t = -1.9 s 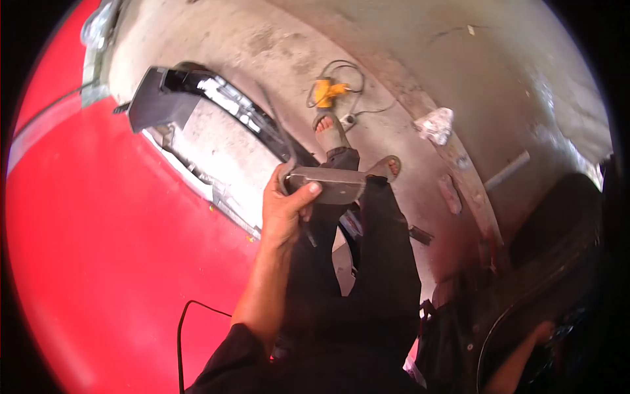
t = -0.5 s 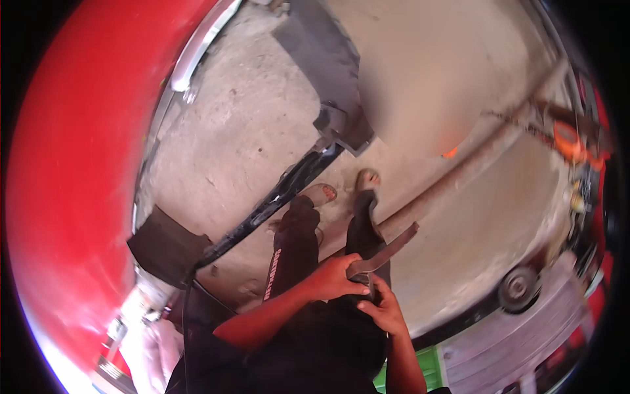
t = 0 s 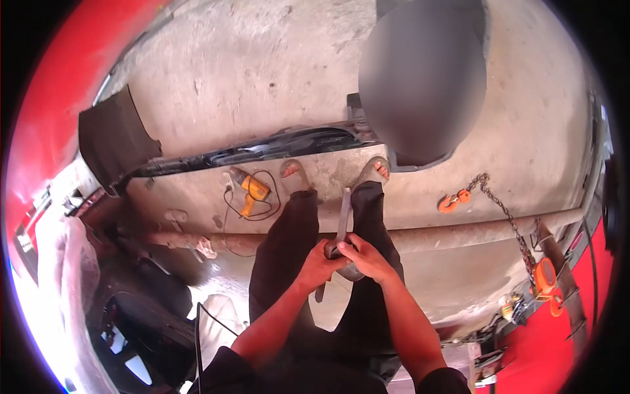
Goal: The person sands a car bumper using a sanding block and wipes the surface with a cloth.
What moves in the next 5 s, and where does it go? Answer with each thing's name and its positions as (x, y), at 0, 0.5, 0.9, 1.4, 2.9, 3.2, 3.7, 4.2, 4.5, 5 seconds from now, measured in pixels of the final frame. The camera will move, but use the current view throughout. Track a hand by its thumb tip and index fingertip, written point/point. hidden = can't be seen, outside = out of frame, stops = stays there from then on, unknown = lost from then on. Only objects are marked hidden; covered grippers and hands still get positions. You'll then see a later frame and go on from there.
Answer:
grey sanding block: (334, 251) (320, 211) (313, 193) (292, 183) (301, 154) (296, 167) (310, 173) (316, 177) (316, 169) (325, 166)
bent flat metal bar: (343, 225) (344, 190) (354, 156) (346, 150) stops
left hand: (348, 261)/(339, 247) (318, 202)/(316, 190) (312, 186)/(304, 179) (287, 186)/(286, 176) (295, 151)/(286, 145) (289, 165)/(283, 157) (303, 174)/(294, 164) (309, 177)/(302, 166) (310, 171)/(305, 161) (319, 166)/(316, 162)
right hand: (340, 245)/(338, 240) (342, 180)/(336, 184) (357, 153)/(358, 153) (306, 171)/(307, 154) (327, 126)/(327, 123) (320, 142)/(323, 133) (314, 152)/(315, 142) (313, 156)/(317, 145) (315, 154)/(321, 144) (316, 150)/(324, 140)

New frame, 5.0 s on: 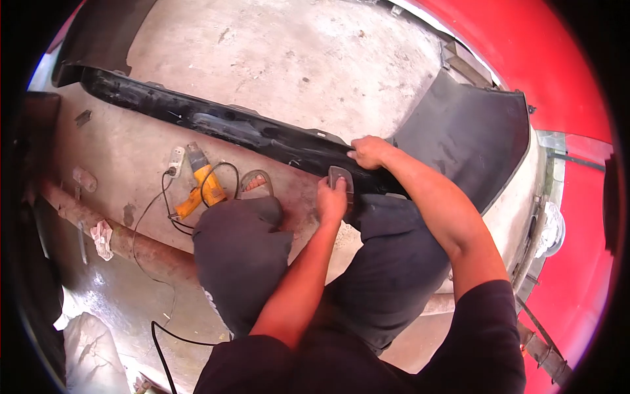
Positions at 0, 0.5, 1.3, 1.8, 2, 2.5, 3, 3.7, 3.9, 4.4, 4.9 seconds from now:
grey sanding block: (342, 182) (330, 174) (328, 167) (328, 166) (327, 167) (327, 169) (333, 165) (291, 155) (303, 161) (314, 158) (314, 155)
black car bumper: (251, 132) (250, 128) (254, 127) (252, 131) (250, 133) (235, 130) (230, 116) (250, 119) (252, 121) (246, 120) (243, 119)
left hand: (339, 178)/(326, 177) (330, 172)/(322, 176) (329, 160)/(317, 169) (328, 159)/(317, 170) (326, 160)/(316, 171) (327, 164)/(316, 171) (332, 160)/(321, 169) (289, 146)/(287, 156) (299, 150)/(292, 158) (312, 152)/(300, 161) (314, 147)/(300, 156)
right hand: (349, 156)/(356, 152) (340, 142)/(355, 145) (339, 141)/(357, 146) (336, 144)/(354, 148) (334, 144)/(352, 148) (338, 145)/(353, 147) (345, 145)/(362, 148) (347, 140)/(360, 143) (345, 140)/(354, 136) (324, 127)/(338, 130) (324, 127)/(339, 128)

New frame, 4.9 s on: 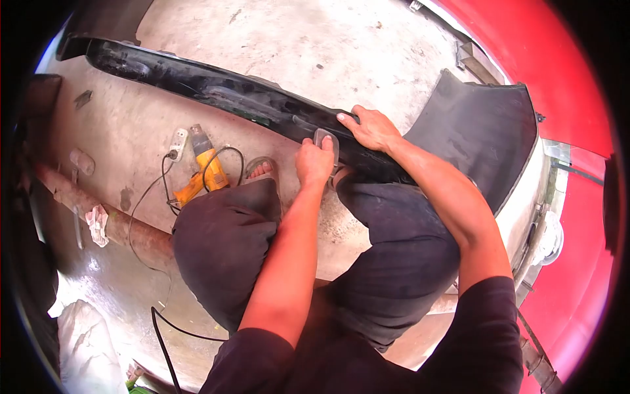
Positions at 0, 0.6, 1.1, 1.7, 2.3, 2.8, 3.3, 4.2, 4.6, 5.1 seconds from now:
grey sanding block: (328, 145) (290, 137) (304, 134) (306, 135) (353, 159) (357, 151) (372, 168) (383, 160) (388, 157) (388, 156)
black car bumper: (254, 101) (256, 102) (251, 98) (251, 98) (268, 103) (283, 103) (296, 103) stops
left hand: (329, 136)/(312, 145) (290, 124)/(289, 138) (302, 124)/(288, 137) (305, 123)/(289, 134) (359, 151)/(346, 163) (360, 143)/(343, 152) (375, 159)/(360, 167) unknown
right hand: (341, 116)/(355, 119) (332, 112)/(342, 112) (327, 117)/(344, 114) (330, 115)/(343, 109) (351, 118)/(367, 121) (355, 119)/(372, 122) (374, 118)/(386, 127) (378, 122)/(393, 135) stops

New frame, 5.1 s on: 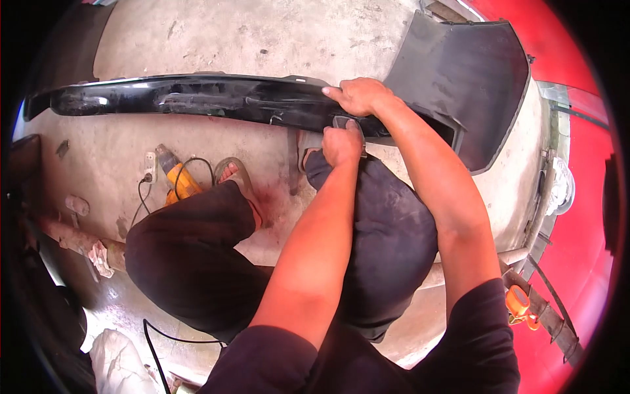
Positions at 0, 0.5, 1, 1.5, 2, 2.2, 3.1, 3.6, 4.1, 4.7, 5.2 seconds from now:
grey sanding block: (348, 128) (349, 131) (258, 125) (265, 113) (266, 110) (266, 112) (342, 128) (344, 118) (342, 117) (341, 117) (341, 126)
black car bumper: (228, 98) (220, 98) (226, 97) (224, 96) (217, 95) (214, 93) (241, 97) (225, 93) (212, 91) (208, 90) (215, 92)
left hand: (352, 123)/(335, 135) (348, 125)/(332, 136) (258, 111)/(256, 122) (267, 101)/(259, 118) (265, 101)/(252, 119) (266, 101)/(251, 116) (345, 122)/(325, 133) (348, 114)/(331, 126) (346, 113)/(332, 124) (346, 114)/(332, 125) (345, 120)/(328, 129)
right hand: (326, 93)/(348, 102) (327, 90)/(347, 98) (324, 87)/(344, 94) (318, 89)/(340, 94) (318, 90)/(340, 93) (320, 89)/(342, 94) (325, 90)/(341, 95) (330, 87)/(348, 94) (331, 88)/(349, 93) (331, 89)/(348, 90) (330, 85)/(347, 87)

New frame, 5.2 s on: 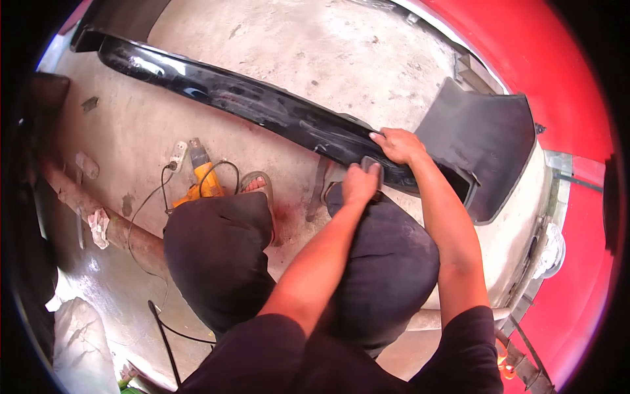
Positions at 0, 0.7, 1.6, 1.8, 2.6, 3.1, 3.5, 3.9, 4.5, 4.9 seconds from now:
grey sanding block: (372, 169) (337, 159) (341, 146) (341, 147) (339, 152) (294, 144) (299, 140) stops
black car bumper: (271, 107) (285, 114) (266, 103) (266, 102) (274, 105) (277, 114) (273, 110) (271, 110) stops
left hand: (377, 165)/(359, 170) (341, 146)/(329, 156) (345, 138)/(328, 149) (343, 140)/(330, 148) (341, 141)/(322, 147) (298, 129)/(293, 140) (305, 128)/(286, 139) (308, 127)/(291, 142) (308, 128)/(286, 140) (309, 132)/(288, 140)
right hand: (374, 133)/(384, 137) (371, 136)/(376, 135) (375, 136)/(380, 134) (376, 137)/(380, 135) (375, 132)/(379, 130) (370, 137)/(372, 134) (351, 133)/(364, 126) (294, 92)/(310, 107) (295, 95)/(311, 107) (293, 101)/(310, 112)

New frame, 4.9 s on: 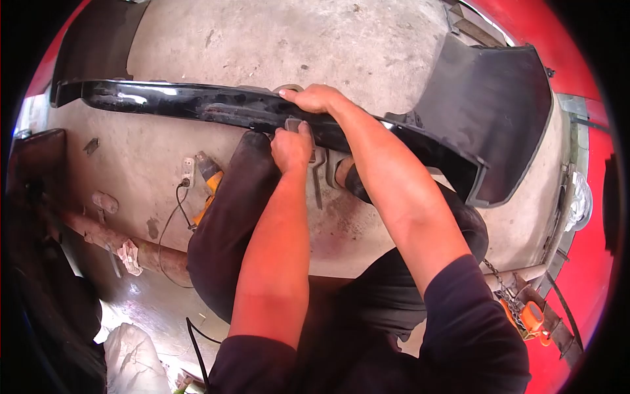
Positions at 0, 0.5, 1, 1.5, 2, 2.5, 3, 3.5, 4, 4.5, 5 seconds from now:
grey sanding block: (300, 132) (306, 142) (356, 147) (360, 139) (366, 133) (370, 144) (398, 157) (389, 149) (376, 143) (363, 135) (314, 128)
black car bumper: (261, 110) (271, 107) (282, 109) (287, 116) (281, 108) (278, 111) (289, 114) (289, 114) (272, 108) (270, 108) (229, 103)
left hand: (305, 123)/(287, 135) (308, 127)/(294, 141) (361, 138)/(344, 147) (370, 138)/(349, 145) (373, 135)/(354, 140) (376, 141)/(358, 148) (400, 157)/(390, 161) (330, 49)/(312, 41) (302, 94)/(279, 90) (292, 90)/(283, 84) (144, 196)/(132, 189)
right hand: (281, 96)/(303, 100) (360, 87)/(374, 96) (380, 112)/(399, 117) (381, 126)/(395, 122) (386, 120)/(399, 117) (407, 113)/(409, 98) (396, 191)/(409, 157) (393, 162)/(398, 143) (380, 154)/(380, 137) (369, 147)/(369, 129) (318, 136)/(317, 123)

